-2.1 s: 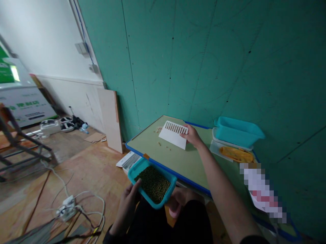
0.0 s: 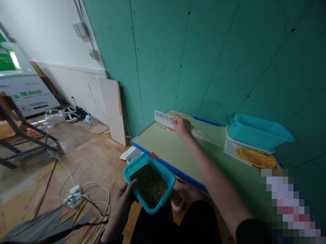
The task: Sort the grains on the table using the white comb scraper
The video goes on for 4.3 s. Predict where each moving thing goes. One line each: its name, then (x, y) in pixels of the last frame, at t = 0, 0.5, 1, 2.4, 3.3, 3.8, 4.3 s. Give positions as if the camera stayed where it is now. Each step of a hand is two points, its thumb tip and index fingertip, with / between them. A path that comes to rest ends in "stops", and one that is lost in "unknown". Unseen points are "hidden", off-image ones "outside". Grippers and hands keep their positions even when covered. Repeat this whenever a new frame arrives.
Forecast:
white slotted comb scraper: (166, 120) (163, 123) (162, 125) (187, 142) (200, 165) (189, 177) (188, 156)
teal container of green beans: (149, 182) (147, 182) (148, 182) hidden (164, 190) (161, 188) (159, 187)
right hand: (173, 121)/(171, 119) (171, 123)/(168, 121) (169, 125)/(167, 122) (199, 145)/(194, 142) (222, 178)/(210, 171) (214, 184)/(199, 178) (207, 162)/(199, 159)

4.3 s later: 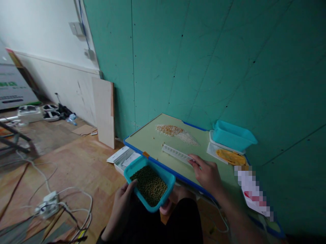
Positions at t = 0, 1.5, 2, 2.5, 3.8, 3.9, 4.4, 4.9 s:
white slotted comb scraper: (177, 155) (165, 138) (161, 154) (178, 127) (170, 131) (170, 131) (167, 134) (170, 138)
left hand: (141, 179)/(139, 189) (134, 177)/(134, 184) unknown
right hand: (193, 160)/(186, 157) (175, 143)/(171, 140) (174, 156)/(169, 155) (185, 130)/(184, 128) (178, 133)/(175, 131) (178, 134)/(175, 130) (176, 135)/(172, 132) (179, 140)/(176, 137)

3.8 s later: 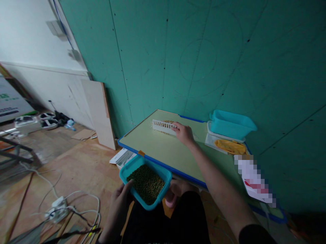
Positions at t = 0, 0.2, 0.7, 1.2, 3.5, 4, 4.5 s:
white slotted comb scraper: (165, 127) (165, 127) (161, 130) (165, 134) (162, 144) (167, 123) (164, 125)
right hand: (173, 128)/(170, 125) (173, 128)/(170, 125) (171, 130)/(167, 127) (174, 135)/(171, 131) (176, 148)/(169, 145) (175, 124)/(172, 122) (172, 126)/(168, 123)

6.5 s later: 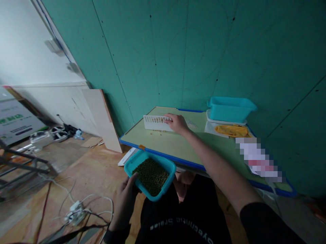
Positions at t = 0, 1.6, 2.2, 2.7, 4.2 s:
white slotted comb scraper: (158, 123) (156, 127) (161, 128) (182, 135) (159, 130)
left hand: (137, 172)/(139, 179) (138, 172)/(138, 182) (140, 172)/(140, 182) (143, 172)/(144, 185) unknown
right hand: (165, 121)/(161, 117) (164, 124)/(158, 120) (169, 126)/(165, 121) (192, 134)/(188, 130) (168, 131)/(164, 128)

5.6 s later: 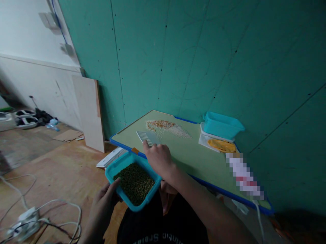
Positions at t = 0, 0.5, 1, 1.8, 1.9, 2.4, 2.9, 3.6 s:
white slotted comb scraper: (148, 140) (161, 132) (174, 129) (150, 118) (150, 118) (149, 119) (150, 123) (147, 124)
teal container of green beans: hidden (134, 180) (134, 180) (131, 180) (131, 180) (127, 179) stops
right hand: (149, 149)/(145, 142) (160, 139)/(157, 135) (180, 134)/(177, 129) (156, 118)/(153, 113) (156, 118)/(153, 113) (156, 120)/(153, 116) (156, 122)/(154, 118) (155, 125)/(151, 122)

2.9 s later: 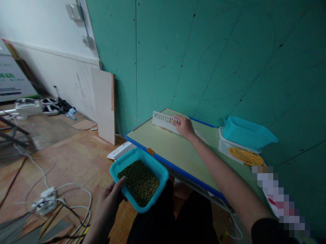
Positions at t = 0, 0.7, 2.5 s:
white slotted comb scraper: (166, 122) (163, 124) (184, 139)
right hand: (173, 122)/(170, 117) (171, 125)/(167, 122) (196, 143)/(189, 138)

